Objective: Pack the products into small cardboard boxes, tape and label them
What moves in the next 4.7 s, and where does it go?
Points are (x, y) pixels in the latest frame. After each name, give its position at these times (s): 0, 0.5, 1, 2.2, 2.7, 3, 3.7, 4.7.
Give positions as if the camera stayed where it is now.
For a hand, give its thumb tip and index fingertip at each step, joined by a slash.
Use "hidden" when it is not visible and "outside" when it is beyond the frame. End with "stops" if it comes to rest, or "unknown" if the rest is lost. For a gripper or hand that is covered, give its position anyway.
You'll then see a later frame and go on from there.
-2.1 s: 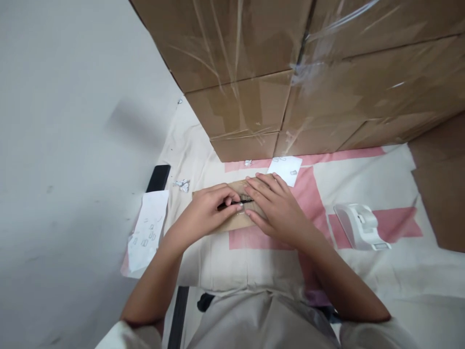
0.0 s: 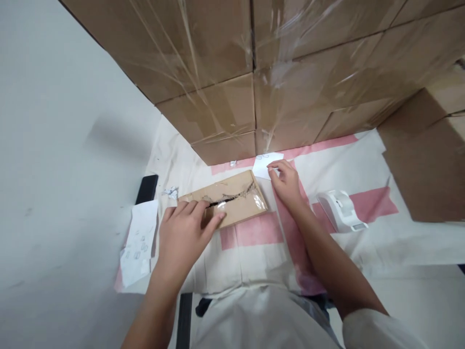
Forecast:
left hand: (218, 212)/(209, 209) (212, 203)/(213, 208) (218, 200)/(218, 203) (218, 197)/(216, 199) (216, 202)/(217, 202) (211, 205)/(214, 204) (214, 204)/(216, 202) (214, 219)/(211, 211)
right hand: (270, 170)/(266, 170) (255, 193)/(245, 172) (254, 195)/(242, 187) (256, 196)/(243, 187) (252, 199)/(242, 183) (252, 198)/(242, 183) (252, 198)/(242, 182) (261, 189)/(249, 170)

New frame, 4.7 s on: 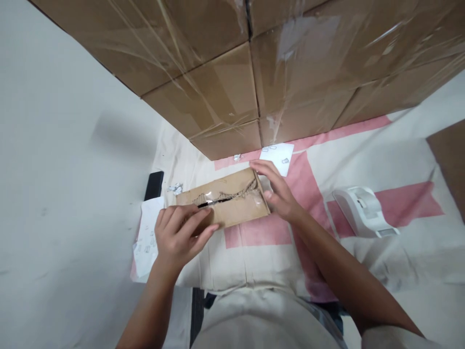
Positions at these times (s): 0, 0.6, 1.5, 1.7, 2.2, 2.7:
small cardboard box: (222, 202) (221, 203) (225, 211) stops
left hand: (213, 221)/(208, 213) (196, 224)/(188, 218) (188, 207)/(186, 187) (188, 208)/(183, 186) (189, 207)/(174, 181) (191, 207)/(175, 178)
right hand: (264, 189)/(250, 167) (288, 164)/(284, 163) (276, 211)/(263, 190) (275, 214)/(256, 197) (275, 215)/(253, 214) (263, 215)/(259, 186)

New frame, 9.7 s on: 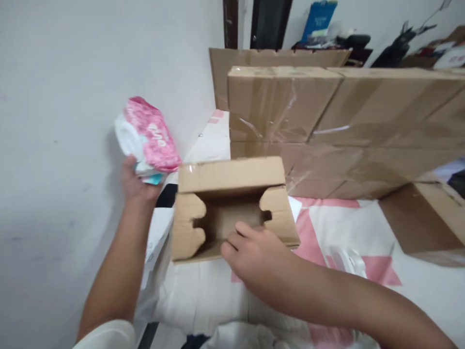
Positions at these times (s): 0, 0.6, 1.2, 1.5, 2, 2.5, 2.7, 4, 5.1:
small cardboard box: (232, 210) (282, 268) (285, 254) (285, 251) (280, 252) (278, 256) (278, 246) (269, 248) (269, 248)
pink wet wipes pack: (147, 139) (281, 266) (300, 253) (290, 254) (293, 253) (293, 253) hidden hidden hidden
left hand: (137, 148)/(167, 145) (255, 269)/(250, 227) (287, 254)/(284, 230) (280, 251)/(280, 235) (252, 223)/(249, 208) (247, 265)/(253, 246) (266, 282)/(273, 243) (361, 294)/(360, 255) (363, 293)/(359, 255)
right hand: (245, 265)/(233, 262) (296, 276)/(301, 273) (319, 240)/(318, 234) (321, 242)/(319, 238) (346, 270)/(310, 249) (309, 264)/(311, 222) (307, 246)/(308, 224) (365, 275)/(376, 294) (376, 294)/(372, 309)

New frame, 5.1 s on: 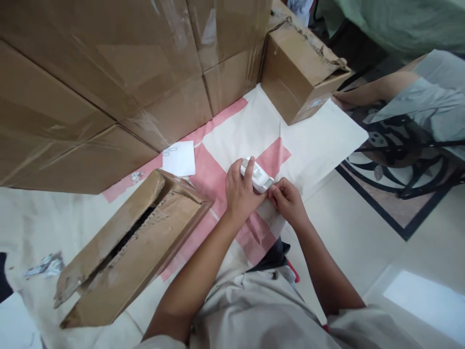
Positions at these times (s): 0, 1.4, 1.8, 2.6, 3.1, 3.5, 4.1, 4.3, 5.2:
small cardboard box: (134, 252) (138, 241) (139, 239) (145, 237) (141, 244) (137, 246) (130, 269) stops
white label sheet: (179, 159) (179, 159) (179, 159) (179, 159) (179, 159) (172, 155) (132, 182) (127, 175) (171, 183)
left hand: (269, 185)/(253, 159) (114, 241)/(120, 244) (119, 237)/(122, 239) (122, 226)/(127, 211) (146, 284)/(88, 242) (137, 284)/(86, 245) (88, 197)/(105, 174) (105, 192)/(90, 165) (154, 178)/(164, 165)
right hand: (271, 184)/(274, 195) (153, 229)/(139, 215) (155, 229)/(137, 217) (156, 229)/(142, 217) (165, 194)/(165, 161) (183, 166)/(179, 164) (169, 211)/(150, 216) (167, 199)/(159, 150) (169, 180)/(167, 189)

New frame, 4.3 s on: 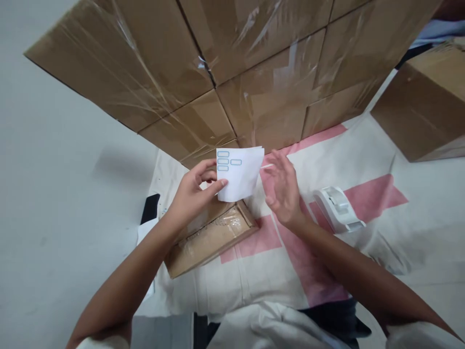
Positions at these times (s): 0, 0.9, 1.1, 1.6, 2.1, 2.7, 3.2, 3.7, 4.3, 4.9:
small cardboard box: (211, 238) (211, 238) (211, 238) (211, 238) (217, 222) (208, 231) (207, 233) (207, 233) (207, 234) (205, 238)
white label sheet: (239, 173) (261, 187) (257, 176) (261, 176) (199, 193) stops
small label sticker: hidden hidden (242, 161) (258, 192) (247, 211) (239, 219) stops
left hand: (230, 180)/(224, 161) (260, 180)/(266, 173) (242, 160)/(245, 163) (251, 187)/(244, 174) (222, 242)/(221, 198) (211, 245)/(219, 207) (210, 246)/(221, 209) (211, 248)/(222, 210) (209, 248)/(222, 210) (209, 252)/(221, 210)
right hand: (264, 198)/(263, 161) (270, 185)/(261, 191) (268, 172)/(263, 168) (259, 189)/(264, 197) (250, 213)/(249, 216) (241, 224)/(242, 225) (238, 225)/(243, 225) (239, 221)/(245, 224) stops

